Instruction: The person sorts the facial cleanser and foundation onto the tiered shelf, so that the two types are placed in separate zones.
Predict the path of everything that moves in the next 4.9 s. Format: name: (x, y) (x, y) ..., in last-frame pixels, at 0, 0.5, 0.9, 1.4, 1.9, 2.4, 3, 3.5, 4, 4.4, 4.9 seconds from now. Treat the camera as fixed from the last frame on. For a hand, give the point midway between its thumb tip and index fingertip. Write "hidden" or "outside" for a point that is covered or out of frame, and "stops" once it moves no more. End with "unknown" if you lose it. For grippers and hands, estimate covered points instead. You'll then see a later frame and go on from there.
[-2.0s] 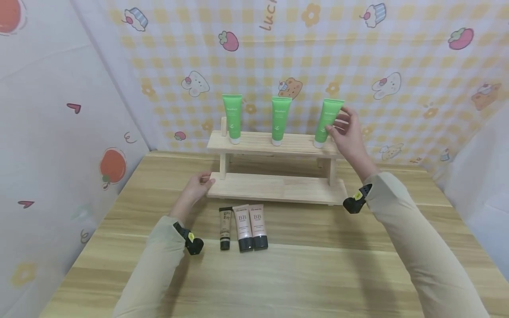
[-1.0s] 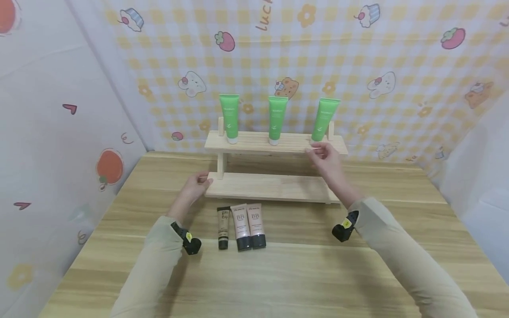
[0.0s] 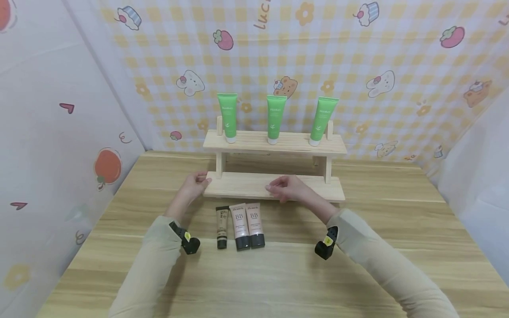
pink BB cream tube with black cap: (254, 224) (254, 224) (254, 224) (255, 225) (255, 226) (259, 223) (258, 212) (252, 200) (244, 186) (237, 177) (234, 169)
right hand: (266, 188) (258, 208) (253, 215) (247, 224) (248, 225) (253, 222) (252, 206) (246, 196) (239, 184) (233, 174) (229, 165)

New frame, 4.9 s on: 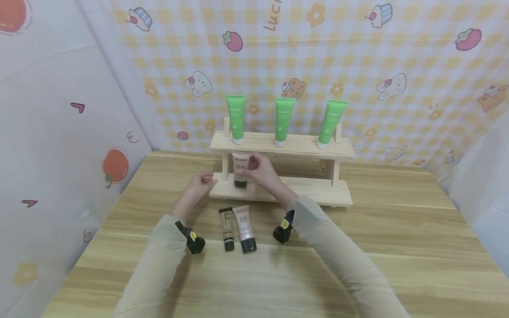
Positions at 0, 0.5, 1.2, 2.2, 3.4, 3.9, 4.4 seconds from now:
right hand: (236, 167) (232, 166) (232, 171) (241, 185) (240, 225) (236, 225) (242, 220)

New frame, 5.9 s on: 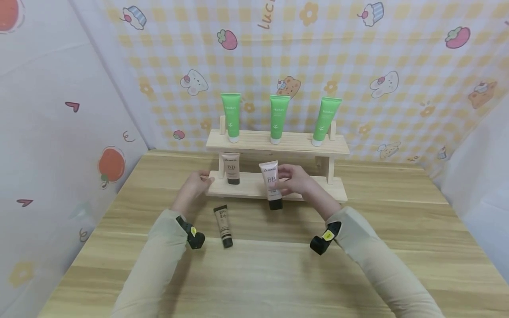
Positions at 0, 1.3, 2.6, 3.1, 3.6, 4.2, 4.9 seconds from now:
pink BB cream tube with black cap: (272, 185) (280, 171) stops
right hand: (268, 179) (278, 168) (280, 182) (259, 200) (235, 213) (220, 224) (220, 229)

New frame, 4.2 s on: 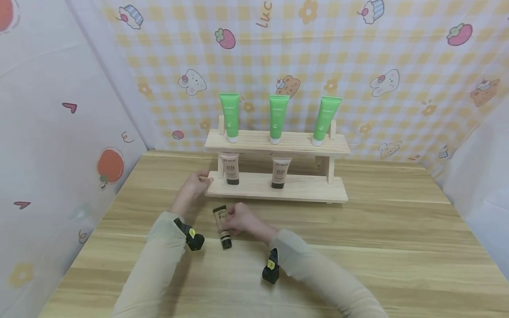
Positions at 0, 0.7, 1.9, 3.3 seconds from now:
slim tan foundation tube: (223, 226) (226, 228) (264, 215) (324, 170)
right hand: (219, 225) (219, 230) (259, 214) (323, 172)

